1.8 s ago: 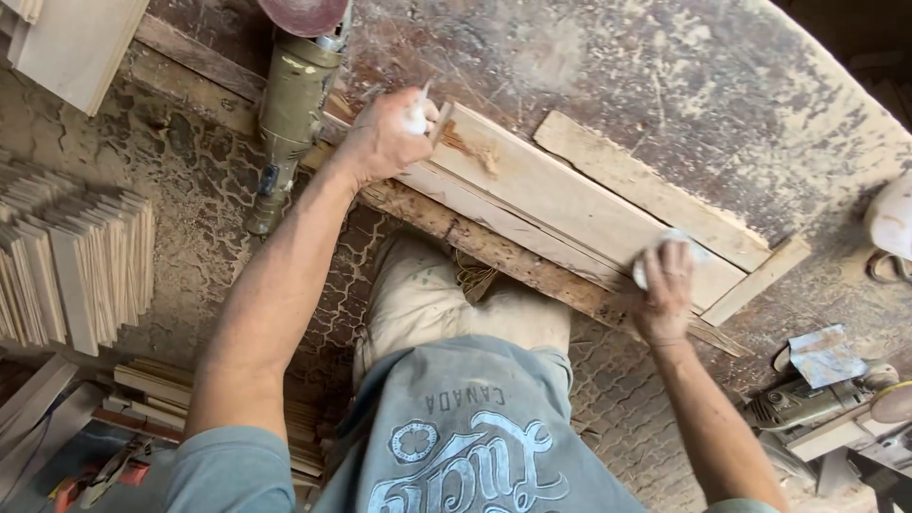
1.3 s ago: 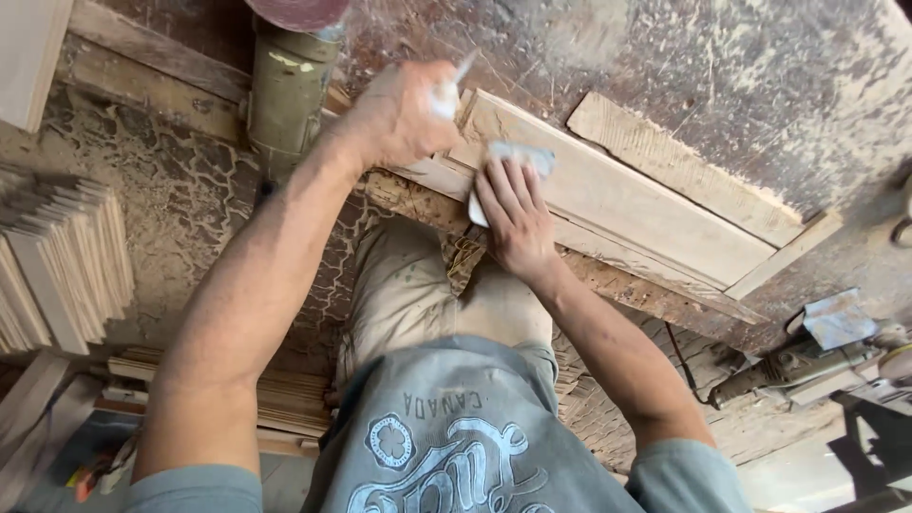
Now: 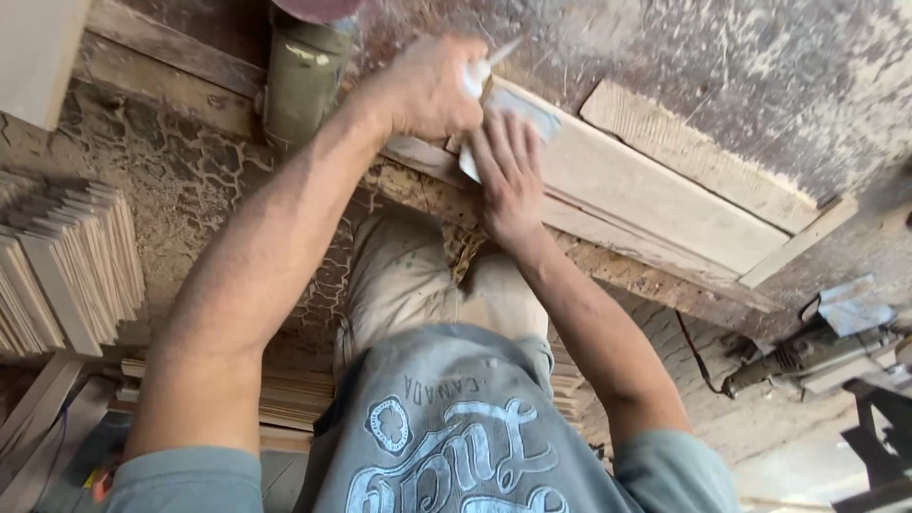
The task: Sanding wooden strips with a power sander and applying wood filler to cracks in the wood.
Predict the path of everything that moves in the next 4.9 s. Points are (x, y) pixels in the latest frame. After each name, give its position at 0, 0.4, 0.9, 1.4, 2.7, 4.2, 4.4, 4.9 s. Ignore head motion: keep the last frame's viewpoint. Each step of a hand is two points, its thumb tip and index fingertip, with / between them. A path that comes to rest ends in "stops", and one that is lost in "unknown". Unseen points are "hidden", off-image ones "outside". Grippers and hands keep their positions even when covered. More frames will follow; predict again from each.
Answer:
small white glue bottle with nozzle: (475, 76) (482, 69) (472, 85) (421, 159) (463, 188) (488, 191) (497, 195) (509, 196)
pale blue folded sandpaper piece: (510, 128) (517, 112) (511, 169) (513, 115) (526, 52) (731, 2) stops
left hand: (475, 117)/(471, 96) (467, 117)/(475, 92) (467, 125)/(466, 103) (436, 179)/(438, 152) (450, 221)/(442, 238) (500, 198)/(489, 213) (508, 201)/(493, 218) (519, 203)/(504, 222)
right hand: (477, 178)/(480, 135) (483, 169)/(480, 124) (484, 202)/(477, 165) (475, 168)/(469, 140) (516, 91)/(493, 80) (716, 62)/(722, 5) stops

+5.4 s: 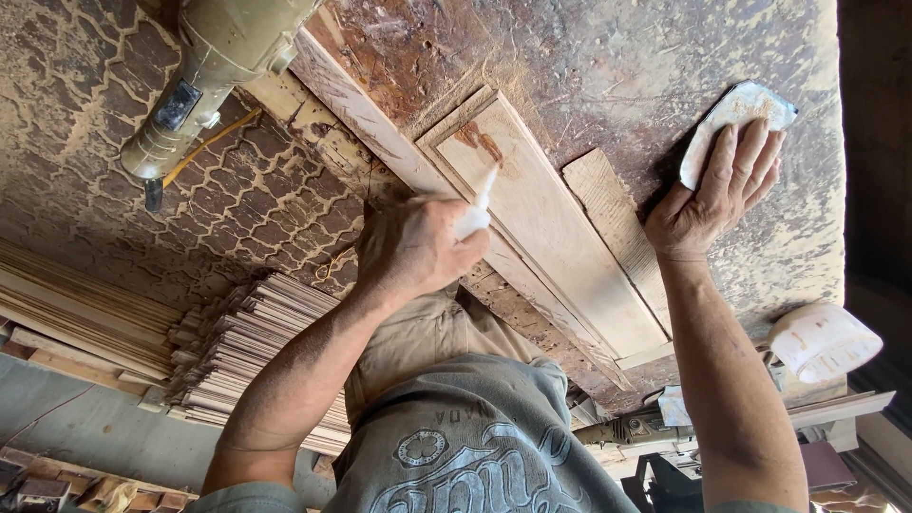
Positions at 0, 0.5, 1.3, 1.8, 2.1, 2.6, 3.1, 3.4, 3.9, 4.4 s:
small white glue bottle with nozzle: (472, 218) (452, 212) (435, 185) (426, 212) (528, 249) (591, 84) stops
pale blue folded sandpaper piece: (735, 125) (735, 124) (735, 122) (750, 108) (614, 116) (662, 246) (467, 293) (418, 273) (454, 117) (453, 113)
left hand: (478, 231)/(458, 244) (461, 224)/(443, 232) (443, 197)/(416, 211) (436, 229)/(423, 231) (515, 244)/(508, 254) (569, 136)/(549, 130) (449, 304)/(429, 312) (439, 292)/(438, 266) (438, 139)/(422, 139) (435, 138)/(426, 134)
right hand: (695, 172)/(727, 124) (695, 173)/(727, 123) (694, 169)/(726, 121) (714, 117)/(723, 101) (621, 128)/(616, 118) (676, 276)/(681, 260) (454, 305)/(511, 258) (426, 296)/(433, 299) (567, 222)/(617, 193) (564, 217)/(617, 191)

